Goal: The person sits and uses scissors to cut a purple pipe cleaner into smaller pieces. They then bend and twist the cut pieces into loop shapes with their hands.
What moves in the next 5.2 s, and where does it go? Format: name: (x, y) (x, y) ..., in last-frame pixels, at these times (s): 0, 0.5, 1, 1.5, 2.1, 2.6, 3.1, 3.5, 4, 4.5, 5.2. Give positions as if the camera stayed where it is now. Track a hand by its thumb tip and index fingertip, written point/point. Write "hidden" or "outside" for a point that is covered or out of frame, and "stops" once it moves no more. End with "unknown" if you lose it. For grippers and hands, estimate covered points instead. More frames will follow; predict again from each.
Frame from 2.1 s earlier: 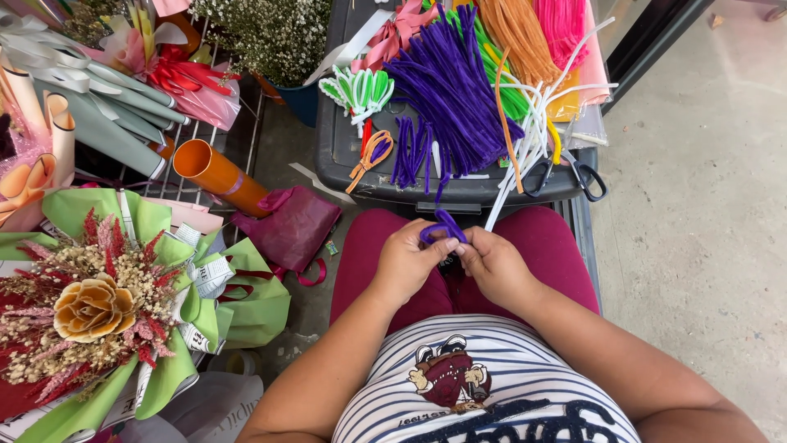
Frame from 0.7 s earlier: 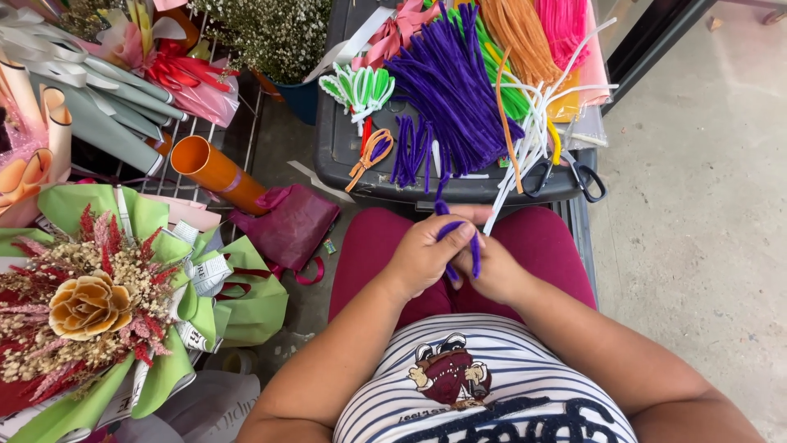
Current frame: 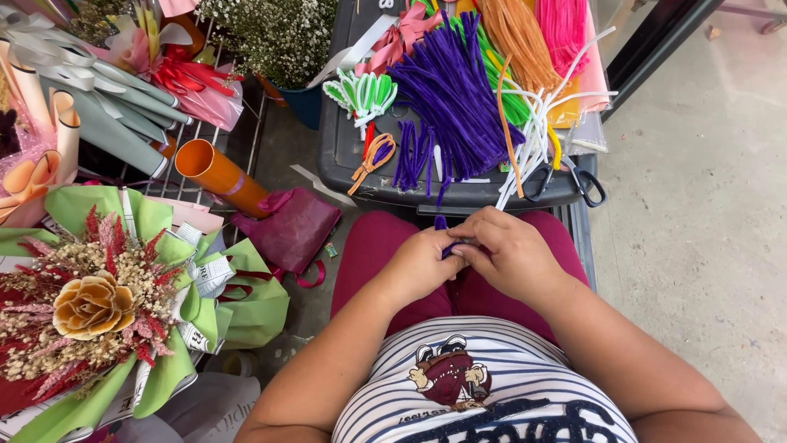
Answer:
folded purple pipe cleaner piece: (440, 224) (432, 219) (424, 209) (428, 208) (430, 217) (432, 216) (430, 217) (425, 219) (432, 219) (434, 221) (444, 258)
purple pipe cleaner piece: (451, 247) (460, 229) (467, 221) (472, 212) (472, 218) (464, 224) (470, 220) (466, 225) (469, 225) (472, 222) (481, 250)
left hand: (460, 255)/(467, 253) (460, 237)/(462, 241) (452, 218)/(465, 225) (456, 224)/(462, 209) (466, 235)/(462, 225) (464, 236)/(464, 225) (456, 232)/(462, 219) (455, 235)/(454, 229) (454, 240)/(457, 235) (462, 246)/(463, 228) (470, 284)/(456, 200)
right hand: (456, 246)/(455, 231) (479, 221)/(467, 213) (483, 210)/(479, 205) (485, 212)/(481, 198) (480, 220)/(489, 205) (474, 234)/(483, 212) (472, 229)/(478, 224) (466, 232)/(474, 229) (468, 232)/(474, 229) (470, 230)/(476, 224) (468, 297)/(455, 262)

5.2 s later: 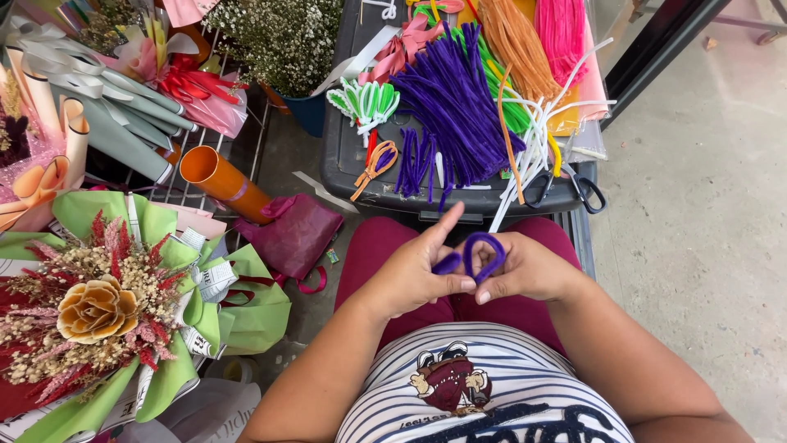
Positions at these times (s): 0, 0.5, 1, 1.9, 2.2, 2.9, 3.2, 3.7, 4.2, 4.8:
folded purple pipe cleaner piece: (446, 263) (438, 248) (441, 253) (447, 261) (447, 262) (446, 263) (445, 265) (442, 255) (444, 257) (464, 248)
purple pipe cleaner piece: (483, 255) (490, 232) (491, 237) (489, 252) (489, 252) (484, 253) (483, 256) (466, 246) (466, 243) (514, 216)
left hand: (472, 288)/(458, 206) (471, 272)/(451, 197) (472, 279)/(462, 202) (475, 288)/(474, 218) (475, 287)/(475, 221) (468, 286)/(474, 226) (469, 287)/(476, 235) (466, 260)/(463, 251) (463, 260)/(465, 253) (465, 246)/(464, 230)
right hand: (470, 302)/(458, 266) (470, 260)/(464, 252) (480, 249)/(472, 249) (496, 241)/(482, 242) (496, 236)/(483, 242) (491, 237)/(485, 237) (490, 240)/(484, 240) (465, 246)/(467, 232) (454, 253)/(452, 247) (532, 203)/(542, 180)

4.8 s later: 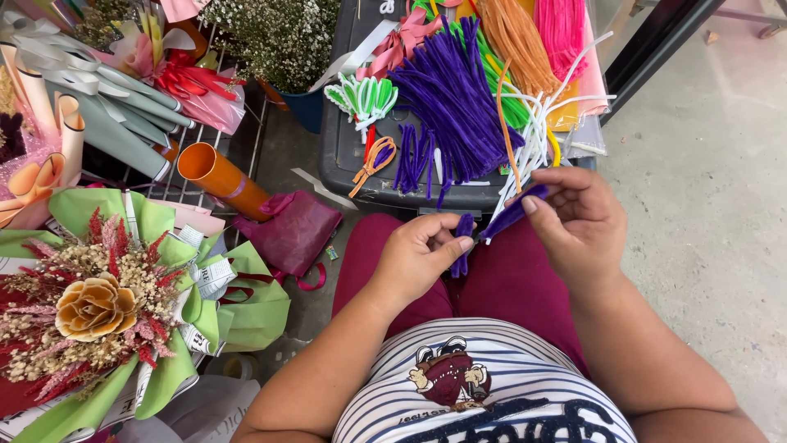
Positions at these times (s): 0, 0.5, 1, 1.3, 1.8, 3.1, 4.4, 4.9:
folded purple pipe cleaner piece: (462, 244) (471, 211) (477, 231) (475, 229) (454, 220) (390, 233) (398, 198) (420, 208)
purple pipe cleaner piece: (513, 212) (540, 185) (494, 207) (488, 219) (462, 224) (396, 236) (400, 204) (422, 210)
purple pipe cleaner piece: (430, 167) (430, 167) (430, 167) (430, 167) (430, 167) (430, 166) (435, 197) (475, 232)
left hand: (464, 242)/(463, 226) (476, 213)/(477, 192) (491, 223)/(493, 211) (485, 219)/(485, 211) (452, 211)/(450, 204) (382, 210)/(392, 208) (407, 167)/(421, 169) (448, 198)/(454, 203)
right hand: (531, 199)/(541, 175) (553, 166)/(565, 152) (502, 183)/(513, 166) (490, 194)/(488, 183) (444, 234)/(425, 226) (426, 196)/(426, 186) (472, 220)/(473, 206) (508, 216)/(521, 187)

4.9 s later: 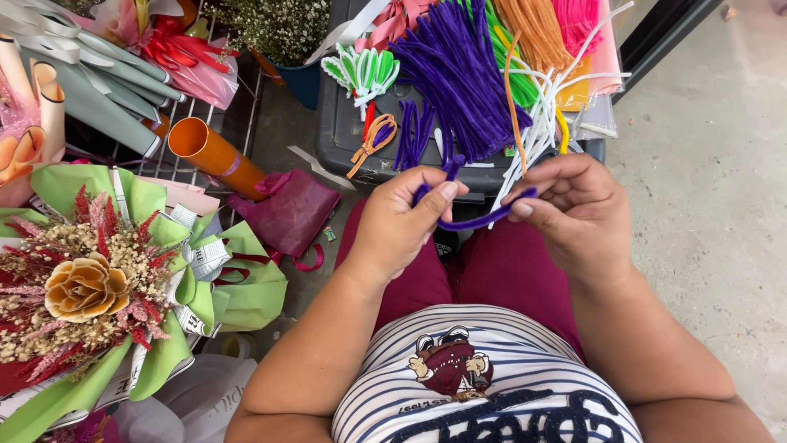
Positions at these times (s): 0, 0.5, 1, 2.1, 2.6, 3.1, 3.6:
folded purple pipe cleaner piece: (422, 194) (443, 219) (450, 224) (414, 209) (413, 211) (431, 219) (458, 240)
purple pipe cleaner piece: (424, 197) (445, 221) (452, 227) (417, 210) (415, 212) (435, 223) (460, 241)
purple pipe cleaner piece: (480, 221) (480, 228) (480, 219) (448, 207) (450, 210) (454, 199) (491, 230)
left hand: (452, 184)/(459, 190) (468, 208)/(471, 216) (472, 215)/(473, 225) (449, 203)/(456, 195) (444, 203)/(456, 201) (458, 201)/(462, 192) (487, 243)/(491, 228)
right hand: (515, 205)/(530, 174) (491, 209)/(502, 172) (490, 204)/(494, 193) (483, 223)/(486, 218) (481, 231)/(484, 225) (482, 224)/(488, 219) (489, 216)/(487, 217)

